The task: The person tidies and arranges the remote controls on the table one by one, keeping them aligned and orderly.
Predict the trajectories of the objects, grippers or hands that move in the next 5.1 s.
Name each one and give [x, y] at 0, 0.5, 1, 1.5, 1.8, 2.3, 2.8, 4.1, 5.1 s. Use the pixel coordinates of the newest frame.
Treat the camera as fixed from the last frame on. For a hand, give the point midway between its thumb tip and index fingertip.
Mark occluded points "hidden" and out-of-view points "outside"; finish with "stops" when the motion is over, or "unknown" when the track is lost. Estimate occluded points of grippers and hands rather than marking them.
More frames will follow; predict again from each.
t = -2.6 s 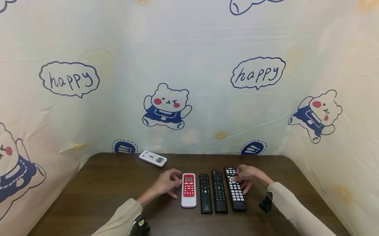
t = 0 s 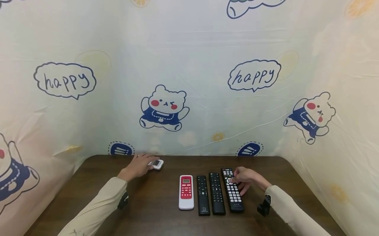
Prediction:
white remote control: [150, 163] [149, 167] [148, 169] [145, 173] [146, 173] [154, 169] [154, 172] [166, 184] [168, 188]
left hand: [150, 163] [148, 165] [146, 167] [145, 168] [147, 167] [150, 160] [149, 161] [158, 173] [162, 178]

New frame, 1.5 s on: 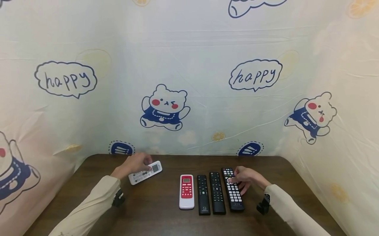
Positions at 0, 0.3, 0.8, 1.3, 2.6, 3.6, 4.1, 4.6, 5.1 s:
white remote control: [146, 172] [147, 172] [154, 169] [155, 171] [166, 183] [169, 187] stops
left hand: [145, 167] [148, 166] [151, 159] [150, 161] [159, 172] [162, 177] stops

